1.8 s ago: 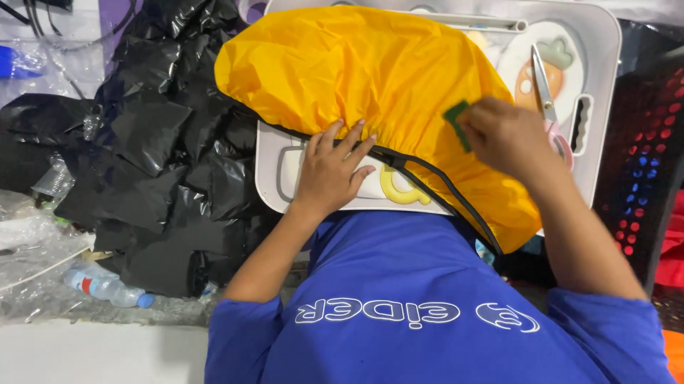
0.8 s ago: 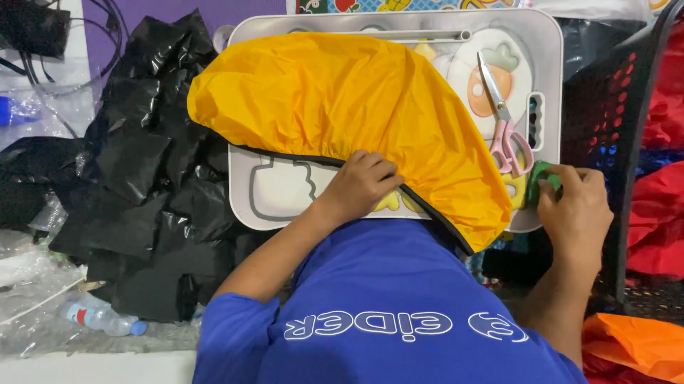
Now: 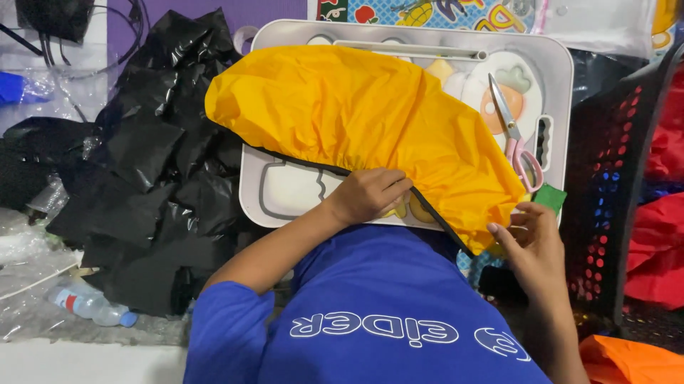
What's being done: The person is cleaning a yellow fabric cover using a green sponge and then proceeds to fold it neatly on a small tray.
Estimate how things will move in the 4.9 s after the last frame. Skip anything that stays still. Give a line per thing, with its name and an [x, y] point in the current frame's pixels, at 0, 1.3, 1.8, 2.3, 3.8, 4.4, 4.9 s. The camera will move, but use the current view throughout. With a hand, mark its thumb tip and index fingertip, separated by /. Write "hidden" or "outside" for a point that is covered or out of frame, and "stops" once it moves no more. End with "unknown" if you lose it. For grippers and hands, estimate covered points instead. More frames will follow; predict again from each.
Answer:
yellow fabric cover with black trim: [374, 119] [446, 126] [373, 118] [354, 123] [344, 133] stops
green sponge: [548, 201] [548, 201] [548, 201] [548, 201] [548, 201] [556, 203] [562, 205]
left hand: [403, 187]/[408, 184] [262, 149]/[256, 146] [269, 145]/[268, 141] [279, 149]/[283, 155] [339, 193]/[347, 152] [376, 193]/[396, 179] [373, 192]/[399, 189]
right hand: [492, 227]/[516, 207] [618, 179]/[637, 159] [298, 188]/[303, 137] [362, 155]/[359, 131] [380, 148]/[383, 103] [509, 152]/[528, 134] [564, 202]/[580, 193]

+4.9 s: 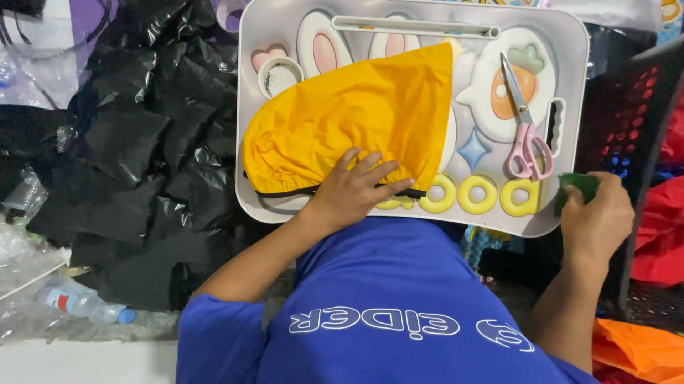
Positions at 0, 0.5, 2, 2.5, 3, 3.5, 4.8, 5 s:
yellow fabric cover with black trim: [355, 123] [355, 124] [354, 119] [366, 88] [371, 92] [366, 82] stops
green sponge: [576, 192] [410, 90] [556, 69] stops
left hand: [382, 184]/[411, 181] [394, 206]/[412, 184] [276, 159]/[256, 132] [313, 157]/[292, 133] [318, 143]/[334, 123] [317, 114]/[321, 116] [316, 131]/[325, 108] [319, 122]/[321, 110]
right hand: [578, 189]/[595, 180] [424, 89]/[416, 86] [390, 154]/[387, 119] [352, 210]/[332, 157] [367, 189]/[354, 164] [391, 143]/[415, 114] [388, 181]/[383, 128] [389, 179]/[384, 129]

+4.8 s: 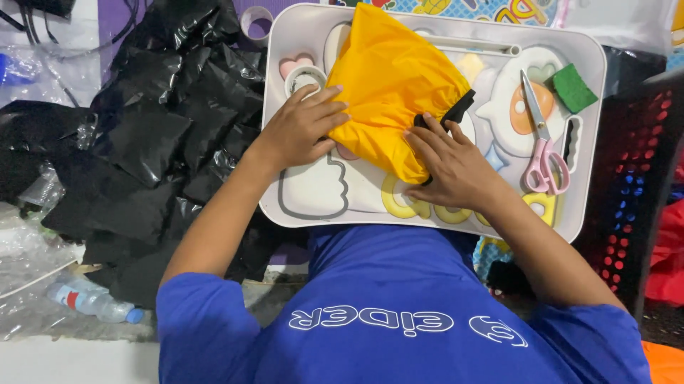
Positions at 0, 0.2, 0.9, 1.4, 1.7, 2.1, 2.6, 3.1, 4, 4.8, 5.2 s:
yellow fabric cover with black trim: [393, 94] [392, 93] [379, 101] [389, 94] [390, 91] [390, 91] [406, 108] [412, 118] [408, 115] [414, 107] [412, 105]
left hand: [339, 139]/[349, 118] [342, 131]/[345, 119] [334, 141]/[333, 119] [352, 62]/[350, 48] [362, 53]/[351, 33] [374, 66]/[362, 43] [384, 167]/[413, 142] [400, 189]/[427, 163] [404, 198]/[418, 155] [399, 175]/[407, 145] [402, 176]/[407, 145]
right hand: [407, 190]/[405, 139] [408, 189]/[406, 140] [432, 139]/[430, 113] [446, 106]/[443, 87] [431, 112]/[448, 107] [415, 134]/[432, 112] [395, 176]/[412, 171] [451, 83]/[478, 71] [432, 85]/[430, 43] [404, 122]/[397, 78] [411, 116]/[400, 72]

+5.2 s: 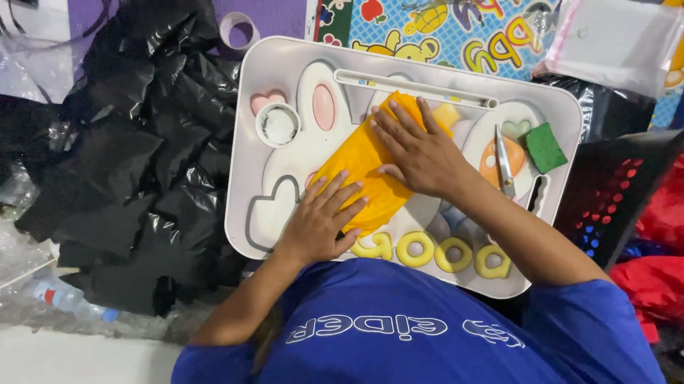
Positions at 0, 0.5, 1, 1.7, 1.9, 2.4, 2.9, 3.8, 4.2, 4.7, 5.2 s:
yellow fabric cover with black trim: [376, 162] [378, 159] [375, 165] [384, 177] [387, 173] [384, 171] [385, 168] [387, 150] [383, 149] [383, 151] [391, 154]
left hand: [361, 231]/[368, 201] [360, 226]/[369, 195] [361, 230]/[369, 203] [363, 270]/[357, 215] [328, 235]/[347, 205] [347, 251]/[353, 207] [362, 192]/[358, 181] [364, 126]/[356, 134] [368, 122]/[353, 134] [362, 183]/[381, 139] [366, 151]/[367, 136]
right hand: [374, 174]/[368, 125] [369, 177]/[367, 133] [385, 159]/[386, 111] [364, 253]/[358, 215] [357, 267]/[355, 213] [372, 233]/[363, 212] [395, 197]/[404, 181] [408, 141]/[427, 152] [379, 201]/[382, 148] [384, 192]/[384, 144] [415, 162]/[416, 150]

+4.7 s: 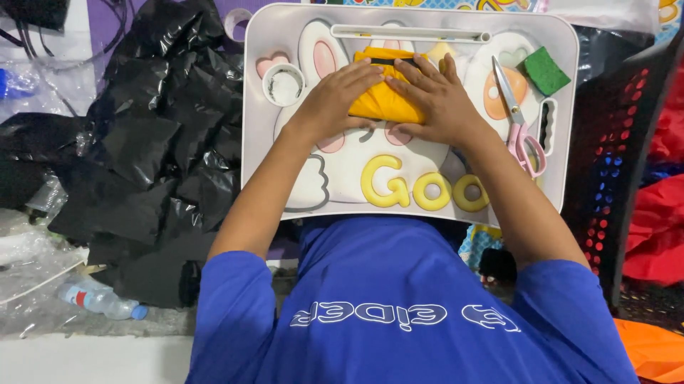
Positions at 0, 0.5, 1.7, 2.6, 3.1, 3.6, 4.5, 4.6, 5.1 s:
yellow fabric cover with black trim: [388, 87] [396, 81] [390, 97] [389, 92] [388, 92] [394, 91] [402, 90] [404, 87] [413, 76]
left hand: [372, 129]/[385, 76] [372, 80]/[371, 67] [402, 124]/[385, 67] [406, 124]/[376, 63] [401, 128]/[377, 61] [422, 104]/[405, 57] [428, 96]/[418, 59] [425, 99]/[417, 58] [430, 89]/[422, 49]
right hand: [395, 128]/[389, 78] [420, 84]/[419, 73] [431, 73]/[440, 54] [397, 102]/[397, 64] [394, 100]/[397, 63] [398, 99]/[401, 61] [443, 83]/[438, 49] [501, 38]/[506, 2] outside

